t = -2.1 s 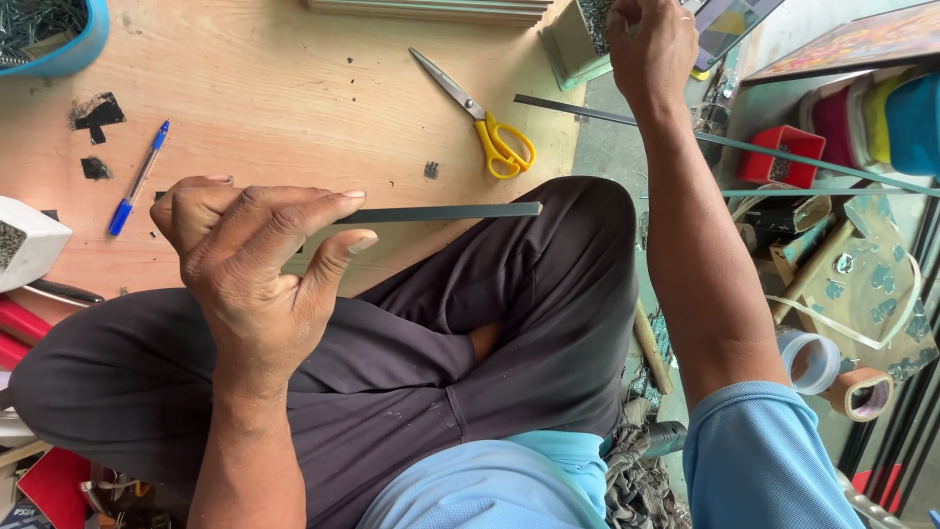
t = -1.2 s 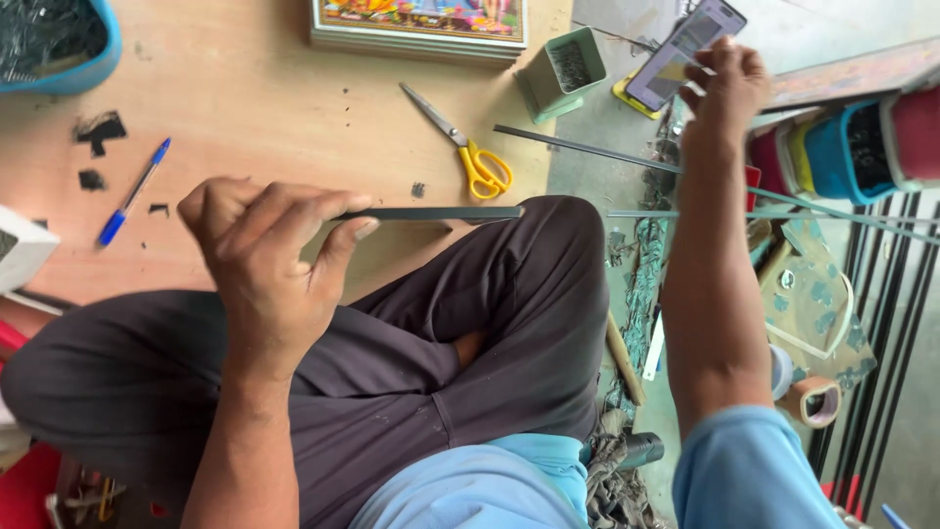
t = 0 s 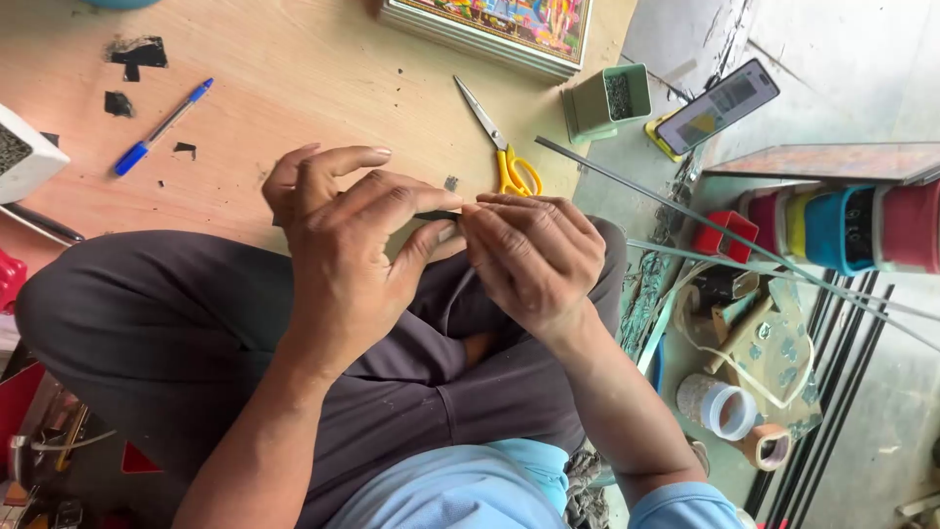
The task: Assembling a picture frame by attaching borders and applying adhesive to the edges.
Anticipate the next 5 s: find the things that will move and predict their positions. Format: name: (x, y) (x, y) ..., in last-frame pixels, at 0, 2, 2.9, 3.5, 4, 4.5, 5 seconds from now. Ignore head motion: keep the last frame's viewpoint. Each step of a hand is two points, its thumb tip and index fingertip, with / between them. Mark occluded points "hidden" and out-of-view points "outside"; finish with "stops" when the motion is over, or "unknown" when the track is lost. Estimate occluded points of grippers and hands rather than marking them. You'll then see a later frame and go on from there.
colorful framed picture: (438, 217) (482, 225) (465, 237) (438, 248) (424, 242) (456, 239) (454, 236)
wooden-handled hammer: (631, 373) (631, 373) (609, 334) (577, 280) (542, 280) (682, 298) (612, 311)
right hand: (469, 220)/(475, 202) outside (600, 331)/(606, 316) (603, 318)/(607, 280) (626, 312)/(621, 266) (666, 319)/(656, 300) (629, 311)/(630, 278)

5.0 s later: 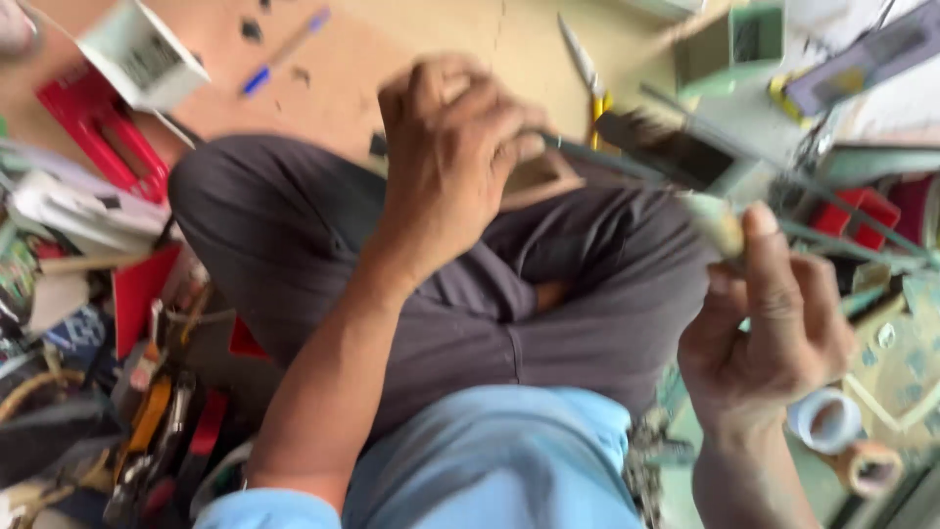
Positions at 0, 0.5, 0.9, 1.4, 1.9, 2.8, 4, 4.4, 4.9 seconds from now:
colorful framed picture: (543, 159) (558, 167) (533, 152) (549, 112) (500, 126) (501, 140) (530, 143) (491, 138) (483, 139)
wooden-handled hammer: (708, 217) (815, 233) (722, 331) (682, 380) stops
long dark border strip: (801, 179) (801, 179) (801, 179) (801, 179) (832, 190) (854, 198) (688, 158) (699, 176) (662, 164)
left hand: (537, 147)/(539, 129) (548, 154)/(559, 140) (632, 205)/(604, 145) (502, 38)/(467, 24) (389, 43)/(386, 74) (396, 64)/(397, 76) (342, 43)/(392, 14) (363, 40)/(405, 40) (337, 42)/(367, 52)
right hand: (721, 254)/(729, 213) (762, 252)/(777, 226) (711, 362)/(723, 362) (740, 194)/(747, 182) (642, 115)/(642, 94) (657, 178)/(651, 152) (413, 91)/(396, 45) (529, 136)/(519, 98) (637, 165)/(630, 152)

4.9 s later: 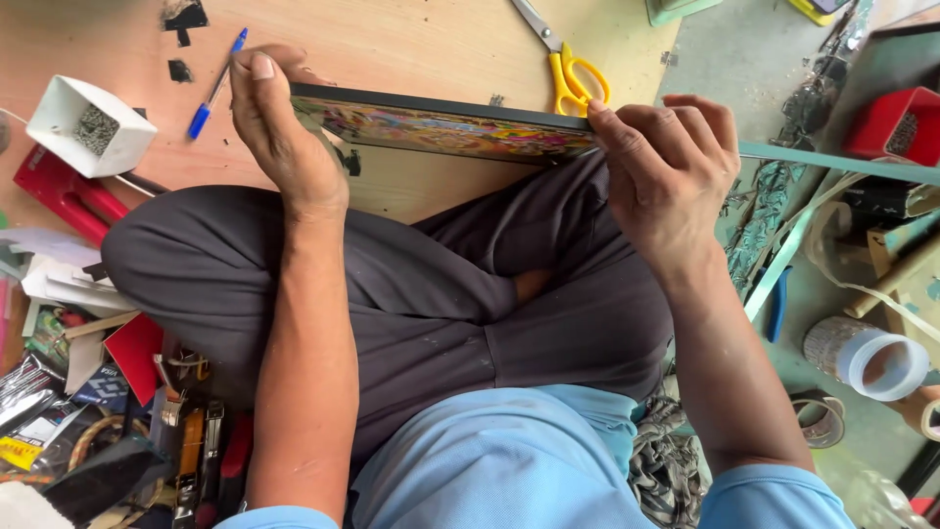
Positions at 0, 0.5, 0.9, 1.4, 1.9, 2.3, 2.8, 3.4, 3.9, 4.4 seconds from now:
colorful framed picture: (441, 126) (414, 131) (414, 126) (410, 125) (413, 131) (410, 132) (423, 121) (450, 135) (430, 134) (420, 125)
yellow-handled scissors: (558, 51) (558, 51) (558, 51) (558, 51) (558, 51) (558, 51) (558, 51) (558, 51) (558, 51) (584, 65)
long dark border strip: (617, 129) (677, 155) (691, 156) (717, 164) (702, 160) (694, 160) (674, 147) (767, 162) (678, 156) (658, 142)
left hand: (257, 64)/(295, 64) (213, 79)/(266, 103) (281, 79)/(203, 29) (578, 114)/(615, 101) (573, 118)/(602, 102) (578, 119)/(600, 104) (611, 144)/(627, 128) (609, 134)/(634, 123) (607, 138)/(622, 127) (606, 138)/(611, 122)
right hand: (609, 125)/(594, 114) (581, 144)/(567, 116) (584, 142)/(566, 120) (582, 148)/(573, 135) (572, 146)/(565, 127) (577, 145)/(571, 132) (833, 202)/(884, 171) (780, 324)/(780, 321) (678, 166)/(703, 133) (605, 71)/(610, 63)

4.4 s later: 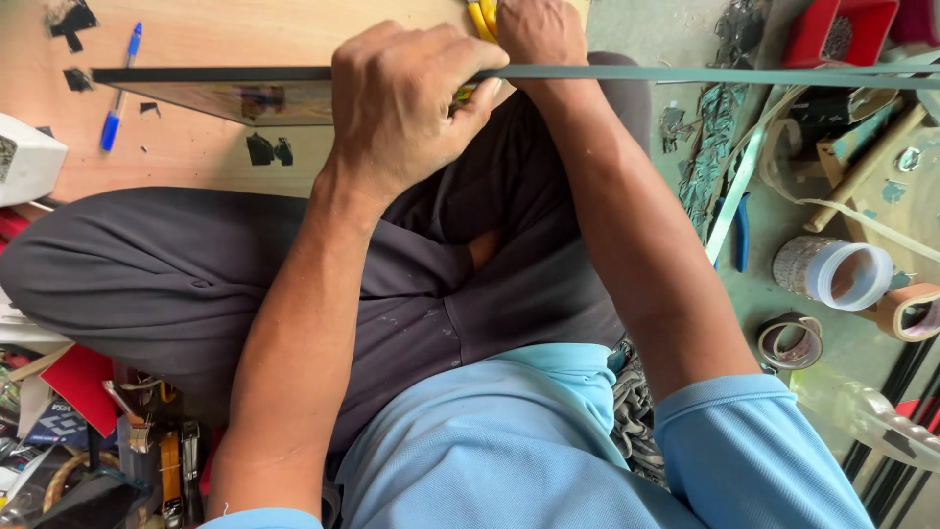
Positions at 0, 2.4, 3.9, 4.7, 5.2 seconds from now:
colorful framed picture: (294, 97) (280, 113) (262, 95) (326, 103) (313, 117)
yellow-handled scissors: (485, 18) (513, 149) (490, 20) outside outside
long dark border strip: (536, 72) (553, 76) outside stops
left hand: (497, 82)/(495, 62) (486, 70)/(480, 68) (465, 56)/outside (321, 100)/(302, 78) (334, 106)/(310, 91)
right hand: (508, 21)/(512, 13) (491, 235)/(498, 187) outside/(492, 3) (479, 84)/(487, 64) outside

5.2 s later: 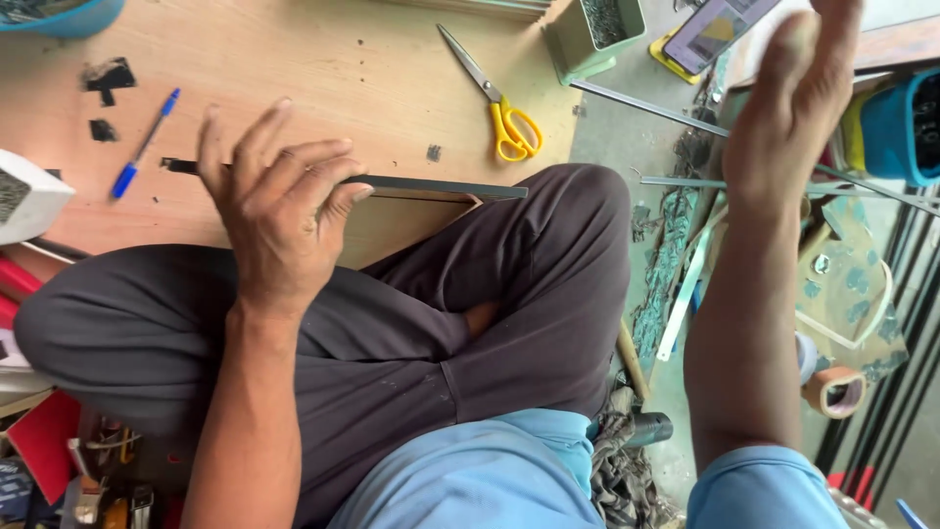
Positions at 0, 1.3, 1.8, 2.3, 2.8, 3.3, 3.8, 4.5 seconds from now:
colorful framed picture: (360, 188) (371, 183) (372, 177) (372, 177) (352, 179) (340, 175) (354, 171) (368, 164)
left hand: (381, 181)/(360, 165) (383, 179)/(371, 165) (378, 169)/(368, 153) (375, 166)/(366, 144) (367, 163)/(360, 145) (370, 163)/(365, 150) (397, 171)/(392, 157) (397, 167)/(388, 161)
right hand: (786, 30)/outside (632, 14)/outside (650, 4)/(648, 6) unknown

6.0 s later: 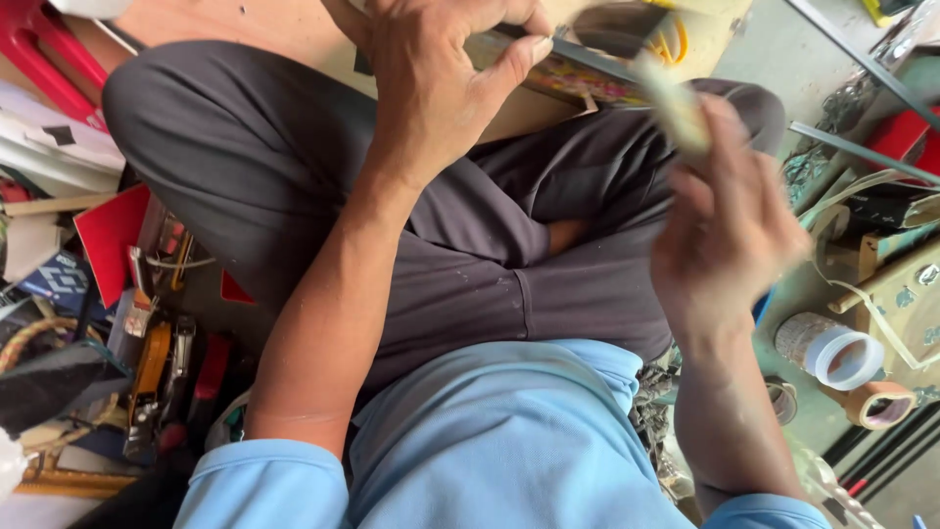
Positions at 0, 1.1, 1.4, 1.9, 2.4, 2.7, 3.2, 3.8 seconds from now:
colorful framed picture: (521, 62) (527, 60) (529, 72) (488, 66) (531, 68) (536, 83) (507, 93) (479, 84)
wooden-handled hammer: (673, 106) (809, 103) (801, 245) (684, 337) (684, 337) (684, 337) (684, 337) hidden
long dark border strip: (867, 66) (867, 66) (867, 66) (867, 66) (867, 66) outside outside hidden
left hand: (551, 45)/(542, 42) (527, 40)/(534, 30) (569, 68)/(546, 19) (608, 100)/(570, 67) (405, 10)/(408, 23) (388, 4)/(400, 16) (391, 2)/(409, 11) (363, 2)/outside
right hand: (701, 168)/(719, 114) (745, 181)/(770, 132) (774, 265)/(793, 258) (796, 214)/(824, 195) (811, 63)/(848, 21) (803, 66)/(799, 49) (755, 160)/(765, 135) (613, 81)/(609, 68)

